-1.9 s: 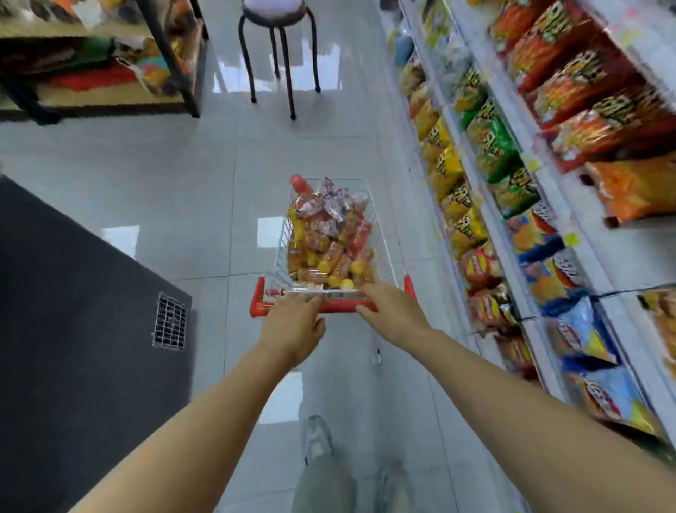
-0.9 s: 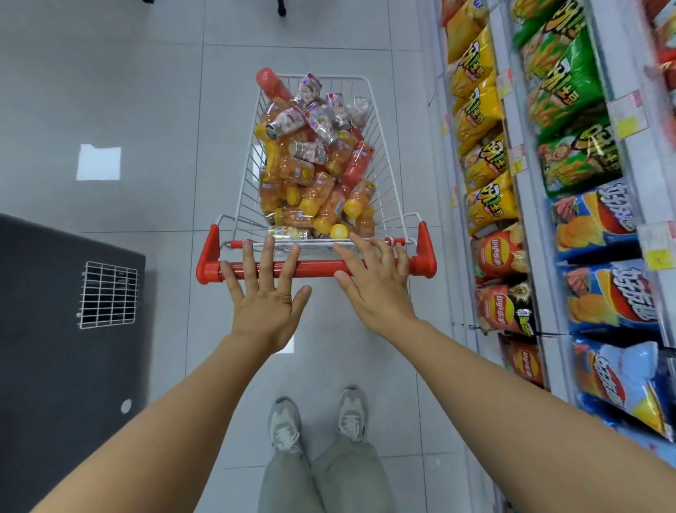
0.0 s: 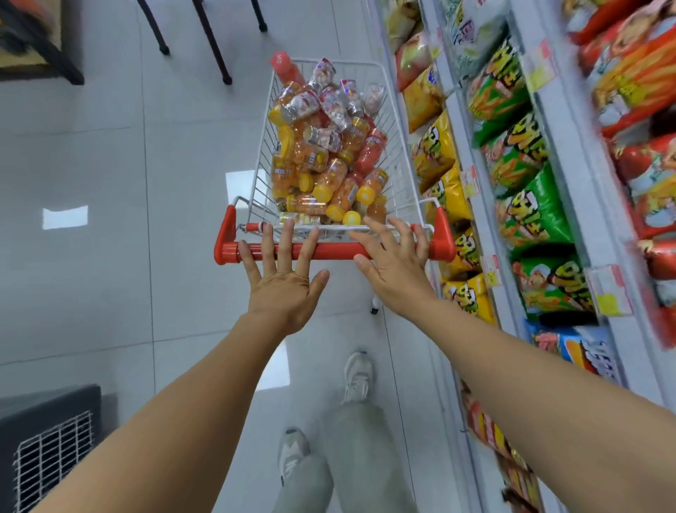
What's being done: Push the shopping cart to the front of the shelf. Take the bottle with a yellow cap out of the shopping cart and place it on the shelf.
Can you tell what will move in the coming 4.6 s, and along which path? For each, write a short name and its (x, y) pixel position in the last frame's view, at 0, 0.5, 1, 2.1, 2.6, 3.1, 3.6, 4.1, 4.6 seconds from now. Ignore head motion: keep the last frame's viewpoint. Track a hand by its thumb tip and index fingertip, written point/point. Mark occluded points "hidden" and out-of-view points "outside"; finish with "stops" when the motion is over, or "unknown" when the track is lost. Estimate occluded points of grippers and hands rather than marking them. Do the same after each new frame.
shopping cart with red handle: (331, 164) (349, 69) outside outside outside outside stops
orange bottle with yellow cap: (330, 180) (330, 180) (330, 180) (330, 180) (330, 180) (330, 180) outside outside outside
orange bottle with yellow cap: (343, 197) (343, 197) (343, 197) (343, 197) (343, 197) (347, 115) (350, 71) (351, 44) (357, 18)
left hand: (328, 264)/(314, 224) (345, 135)/(335, 95) (346, 31)/outside outside outside outside outside outside outside
right hand: (358, 251)/(353, 229) (373, 126)/(366, 115) (372, 15)/(364, 19) outside outside outside outside outside outside

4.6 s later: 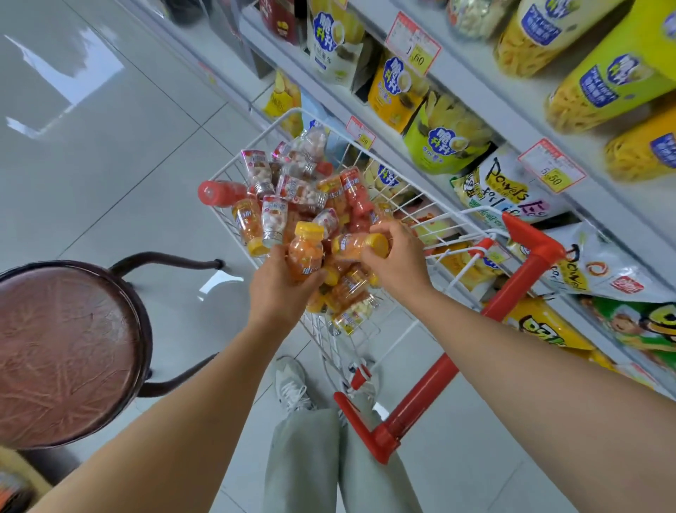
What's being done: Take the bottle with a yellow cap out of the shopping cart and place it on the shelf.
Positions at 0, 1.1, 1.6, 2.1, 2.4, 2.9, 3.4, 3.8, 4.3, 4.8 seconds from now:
orange bottle with yellow cap: (306, 250) (438, 10) outside outside outside outside outside outside outside outside
orange bottle with yellow cap: (359, 246) (533, 60) outside outside outside outside outside outside outside hidden
left hand: (326, 266)/(300, 255) outside unknown
right hand: (360, 247)/(369, 230) outside unknown

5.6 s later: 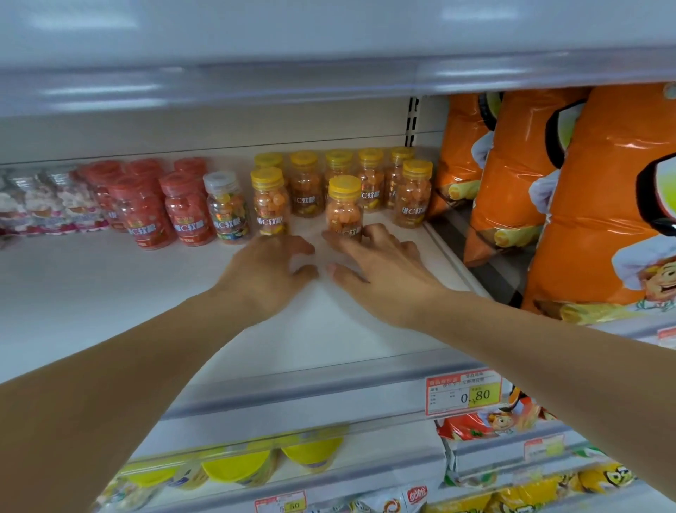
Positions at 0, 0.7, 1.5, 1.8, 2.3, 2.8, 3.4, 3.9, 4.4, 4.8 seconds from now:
orange bottle with yellow cap: (343, 208) (380, 195) stops
left hand: (314, 258)/(313, 242) (313, 270)/(314, 239) (315, 269)/(316, 238) (275, 269)/(283, 251) outside outside outside outside outside outside
right hand: (332, 262)/(323, 226) (355, 240)/(361, 209) (357, 234)/(358, 205) (338, 239)/(332, 213) outside outside outside outside outside outside

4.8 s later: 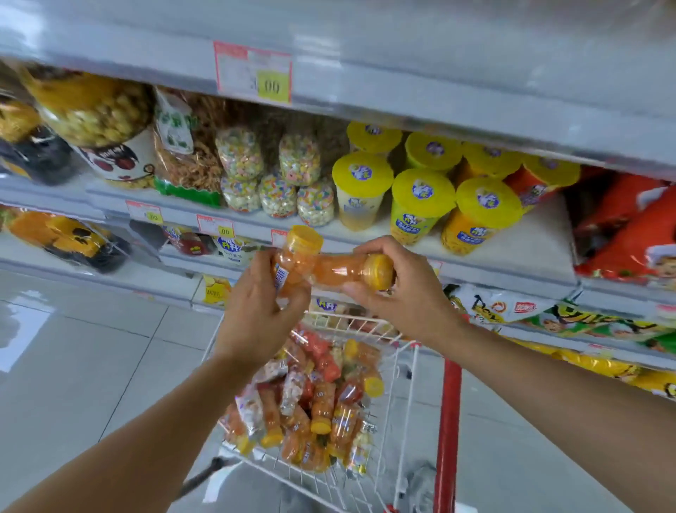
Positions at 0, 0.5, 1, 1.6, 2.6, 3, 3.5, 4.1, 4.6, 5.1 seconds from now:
orange bottle with yellow cap: (295, 260) outside outside outside outside outside outside outside outside outside
orange bottle with yellow cap: (353, 272) outside outside outside outside outside outside stops
left hand: (309, 282)/(289, 267) outside (598, 12)/outside (621, 22)/outside (614, 13)/outside (615, 4)/outside (564, 18)/outside (551, 30)/outside stops
right hand: (339, 282)/(354, 255) outside outside (655, 22)/outside (641, 28)/outside (624, 22)/outside outside (617, 39)/(612, 14) (600, 35)/outside (600, 30)/outside

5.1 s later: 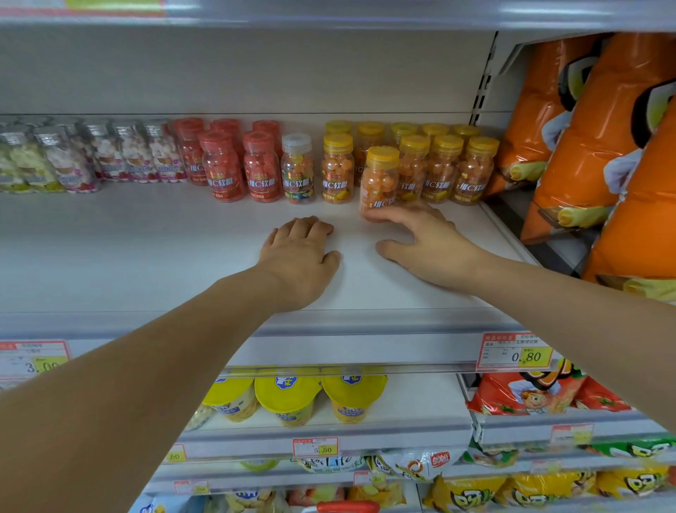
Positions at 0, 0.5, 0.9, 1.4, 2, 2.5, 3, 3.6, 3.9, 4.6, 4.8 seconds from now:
orange bottle with yellow cap: (379, 183) (375, 170) (375, 158) stops
left hand: (337, 247)/(331, 220) (337, 246)/(331, 219) (337, 245)/(332, 218) (254, 257)/(273, 238) outside outside outside outside outside outside outside
right hand: (373, 243)/(361, 212) (353, 223)/(357, 185) (356, 223)/(361, 188) (322, 232)/(312, 225) outside outside outside outside outside outside outside

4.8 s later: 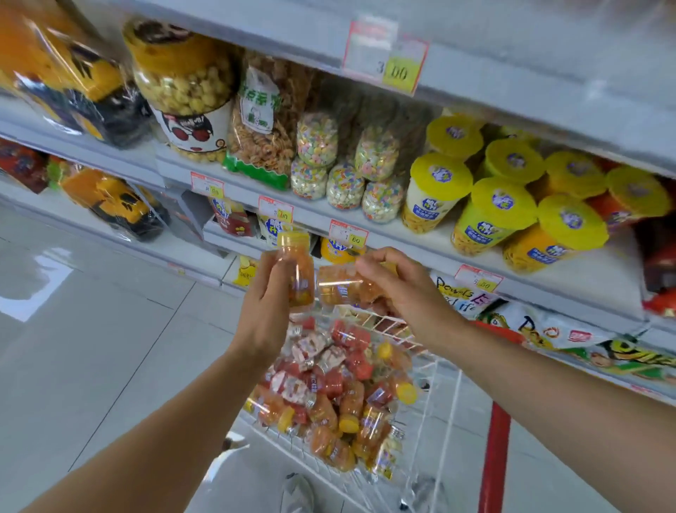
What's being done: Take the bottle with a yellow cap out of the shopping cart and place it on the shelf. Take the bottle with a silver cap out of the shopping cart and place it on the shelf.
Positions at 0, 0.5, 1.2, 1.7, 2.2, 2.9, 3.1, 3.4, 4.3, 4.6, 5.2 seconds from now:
orange bottle with yellow cap: (297, 269) outside outside outside outside outside outside outside outside hidden hidden
orange bottle with yellow cap: (354, 283) outside outside outside outside outside outside outside outside hidden hidden
left hand: (286, 254)/(306, 256) outside outside outside outside/(657, 20) outside/(671, 9) outside/(675, 7) outside (596, 25)/(607, 4) (324, 289)/(332, 275) (254, 396)/(234, 365)
right hand: (354, 262)/(354, 269) outside outside outside outside outside outside outside outside/(665, 26) (416, 249)/(401, 253) (290, 399)/(297, 374)

